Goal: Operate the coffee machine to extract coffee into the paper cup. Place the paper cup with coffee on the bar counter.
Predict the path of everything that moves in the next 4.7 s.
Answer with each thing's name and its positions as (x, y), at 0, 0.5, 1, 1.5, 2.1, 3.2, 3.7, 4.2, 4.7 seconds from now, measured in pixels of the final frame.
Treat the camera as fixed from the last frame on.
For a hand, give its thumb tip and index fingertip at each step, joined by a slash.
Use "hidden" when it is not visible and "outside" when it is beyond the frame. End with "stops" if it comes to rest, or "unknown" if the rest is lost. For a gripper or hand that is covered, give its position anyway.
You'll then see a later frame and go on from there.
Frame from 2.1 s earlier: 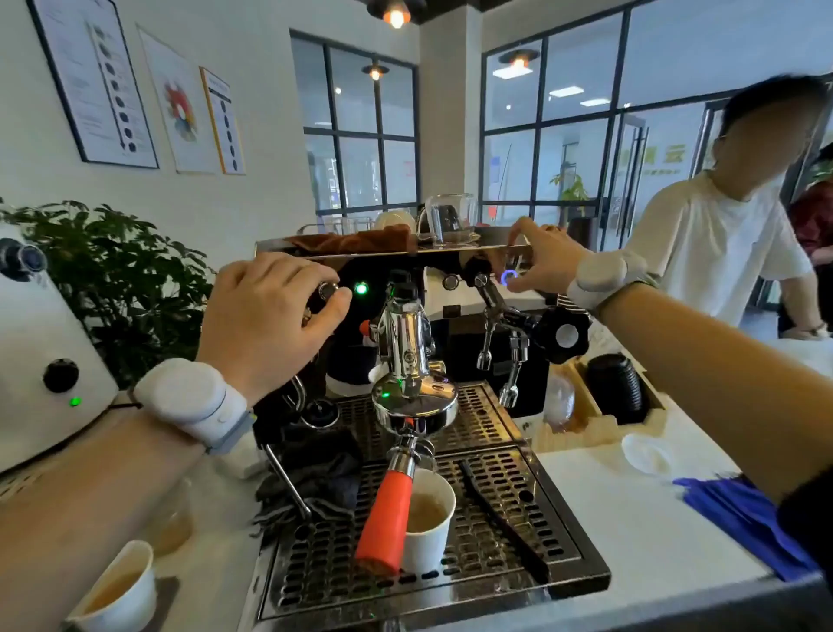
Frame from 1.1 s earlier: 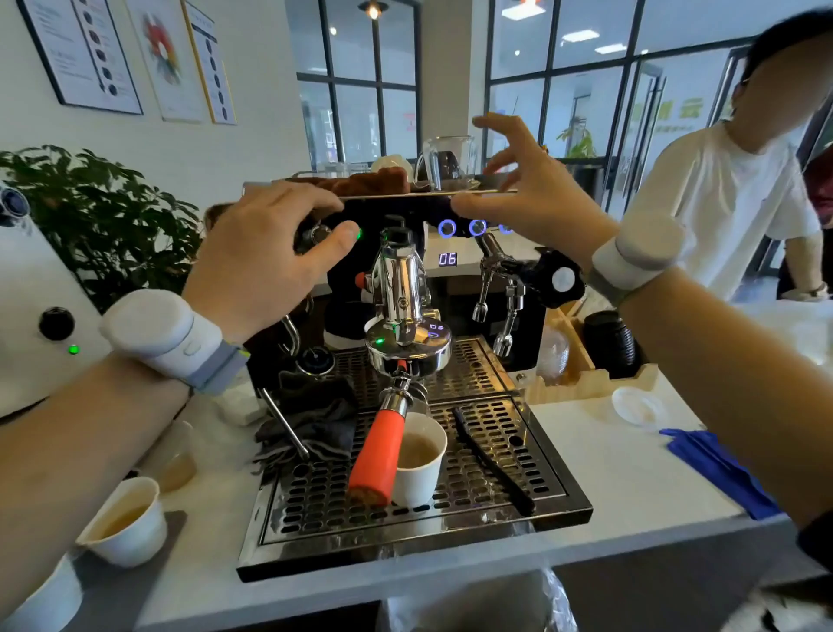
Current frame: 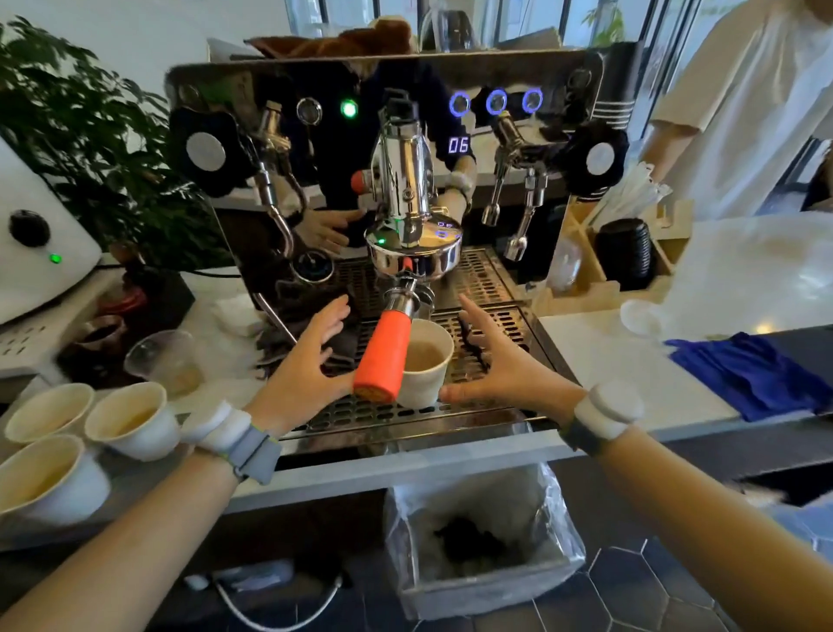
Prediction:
white paper cup of coffee: (424, 362) (425, 359) (429, 351) (460, 370) (711, 392) outside (795, 239) (736, 235) (703, 246)
left hand: (384, 374)/(353, 295) (414, 398)/(398, 343) (388, 374)/(391, 339) (448, 409)/(435, 365) (714, 441)/(669, 385) outside (816, 251)/(781, 221) (756, 245)/(725, 220) (724, 254)/(692, 234)
right hand: (436, 396)/(455, 295) (422, 400)/(426, 337) (417, 387)/(428, 325) (460, 407)/(479, 346) (716, 433)/(728, 360) outside (815, 254)/(808, 224) (758, 244)/(743, 220) (725, 256)/(712, 232)

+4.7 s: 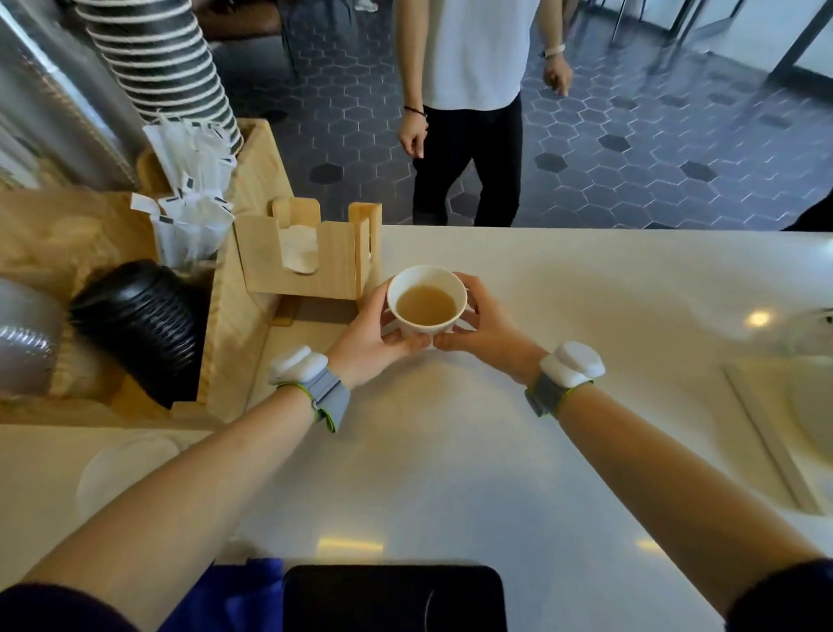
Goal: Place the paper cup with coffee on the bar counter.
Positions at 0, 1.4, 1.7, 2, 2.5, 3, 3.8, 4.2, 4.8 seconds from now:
right hand: (431, 341)/(441, 282) outside unknown

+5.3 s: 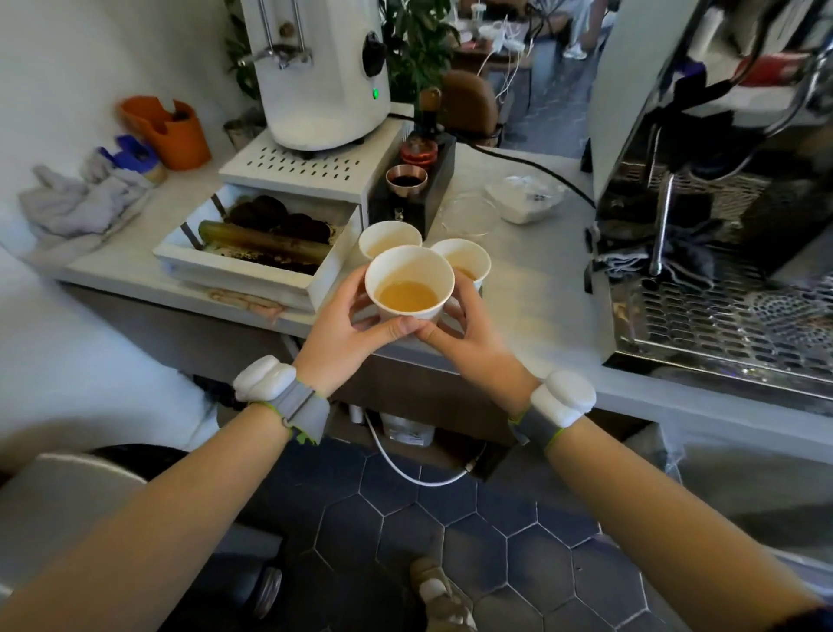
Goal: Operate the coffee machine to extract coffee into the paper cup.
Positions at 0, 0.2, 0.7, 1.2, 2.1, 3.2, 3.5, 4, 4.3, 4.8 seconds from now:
white paper cup of coffee: (410, 289) (465, 281) (723, 297) (819, 289) outside stops
left hand: (413, 321)/(388, 264) (471, 315)/(439, 247) (747, 349)/(691, 260) outside/(815, 252) outside/(809, 263) unknown
right hand: (408, 319)/(435, 263) (464, 321)/(490, 261) (715, 346)/(760, 274) outside outside unknown

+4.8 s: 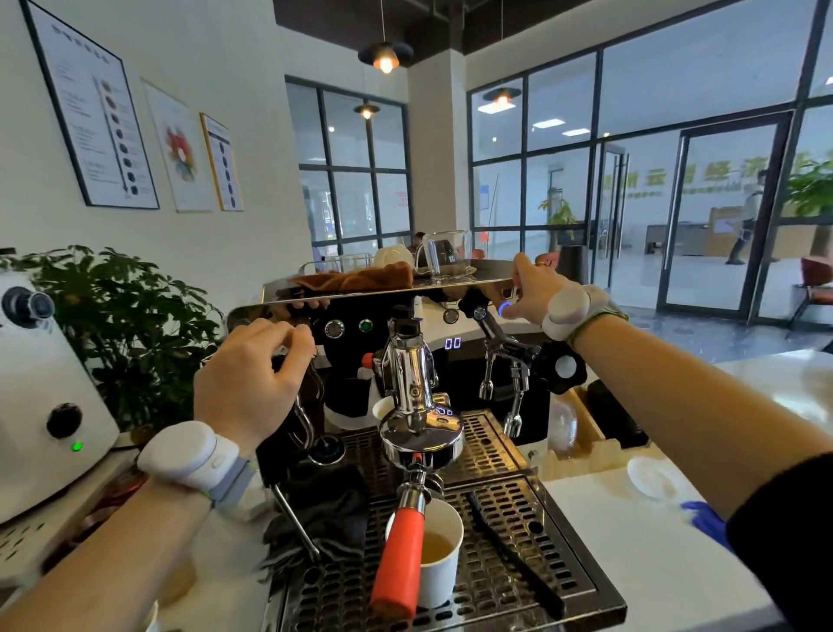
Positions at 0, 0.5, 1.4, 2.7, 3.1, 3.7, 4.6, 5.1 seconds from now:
left hand: (301, 327)/(301, 351) (299, 328)/(302, 355) (298, 327)/(303, 350) (298, 326)/(302, 346) (308, 321)/(315, 326) (405, 421)/(399, 354) (387, 545)/(365, 484) (436, 600)/(416, 520)
right hand: (501, 310)/(511, 270) (502, 309)/(512, 272) (502, 309)/(510, 269) (503, 311)/(515, 275) (468, 281)/(485, 261) (424, 342)/(435, 269) (450, 582)/(465, 477) (425, 591)/(436, 510)

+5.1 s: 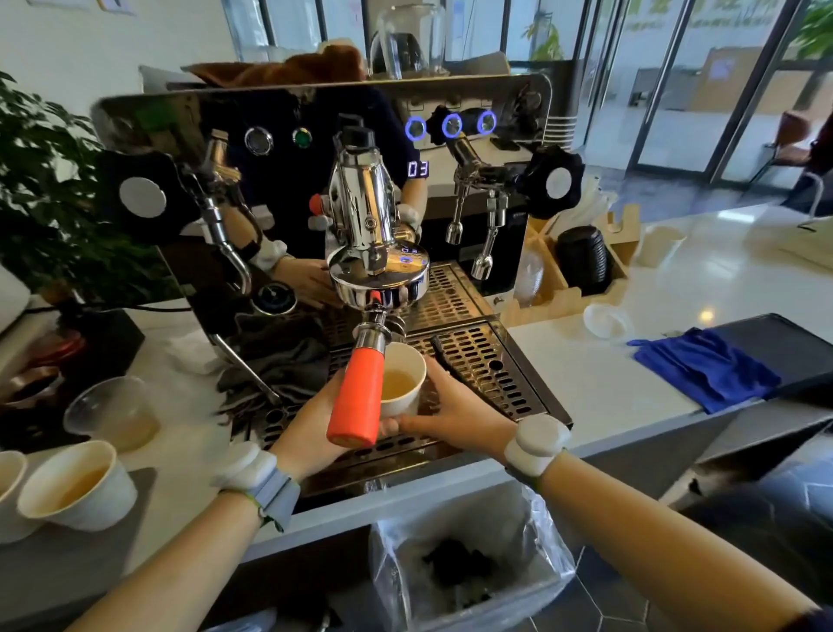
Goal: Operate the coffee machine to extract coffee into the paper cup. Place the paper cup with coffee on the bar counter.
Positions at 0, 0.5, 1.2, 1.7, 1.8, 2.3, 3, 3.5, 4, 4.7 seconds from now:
white paper cup of coffee: (400, 382) (395, 372) (420, 409) (641, 391) (681, 383) (823, 341) (786, 258) (761, 236) (740, 226) (707, 234)
left hand: (398, 428)/(378, 362) (359, 385)/(371, 370) (421, 460)/(402, 395) (650, 450)/(613, 382) (701, 443)/(659, 376) outside/(789, 320) (803, 279)/(764, 247) (777, 249)/(743, 227) (753, 240)/(715, 224) (720, 246)/(684, 232)
right hand: (388, 422)/(398, 352) (382, 413)/(393, 343) (417, 446)/(437, 371) (631, 434)/(649, 355) (668, 427)/(683, 347) (818, 379)/outside (777, 286)/(796, 242) (759, 255)/(763, 226) (743, 243)/(737, 216) (712, 251)/(702, 226)

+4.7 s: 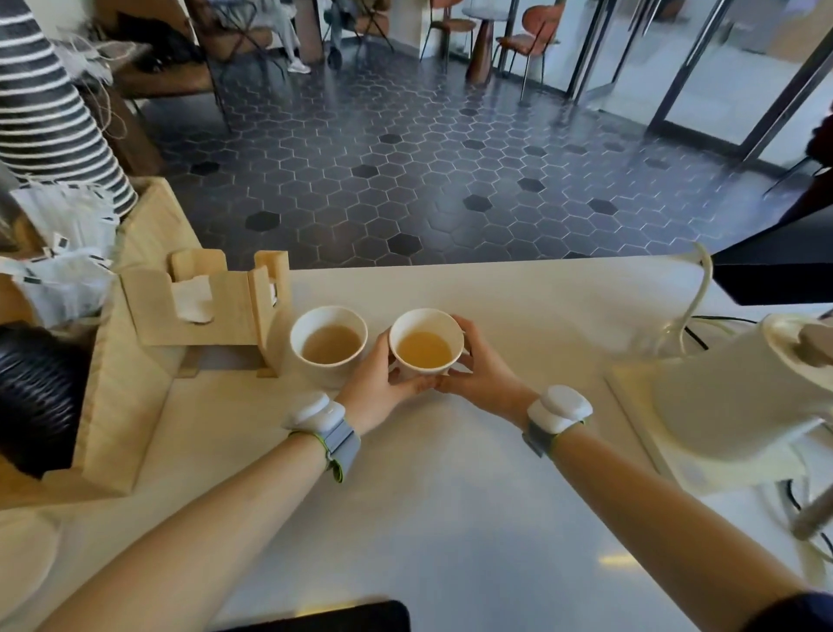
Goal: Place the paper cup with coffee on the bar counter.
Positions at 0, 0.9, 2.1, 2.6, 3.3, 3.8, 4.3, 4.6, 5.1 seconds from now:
left hand: (437, 378)/(407, 323) (398, 419)/(378, 372) unknown
right hand: (428, 383)/(440, 321) (419, 379)/(453, 299) unknown

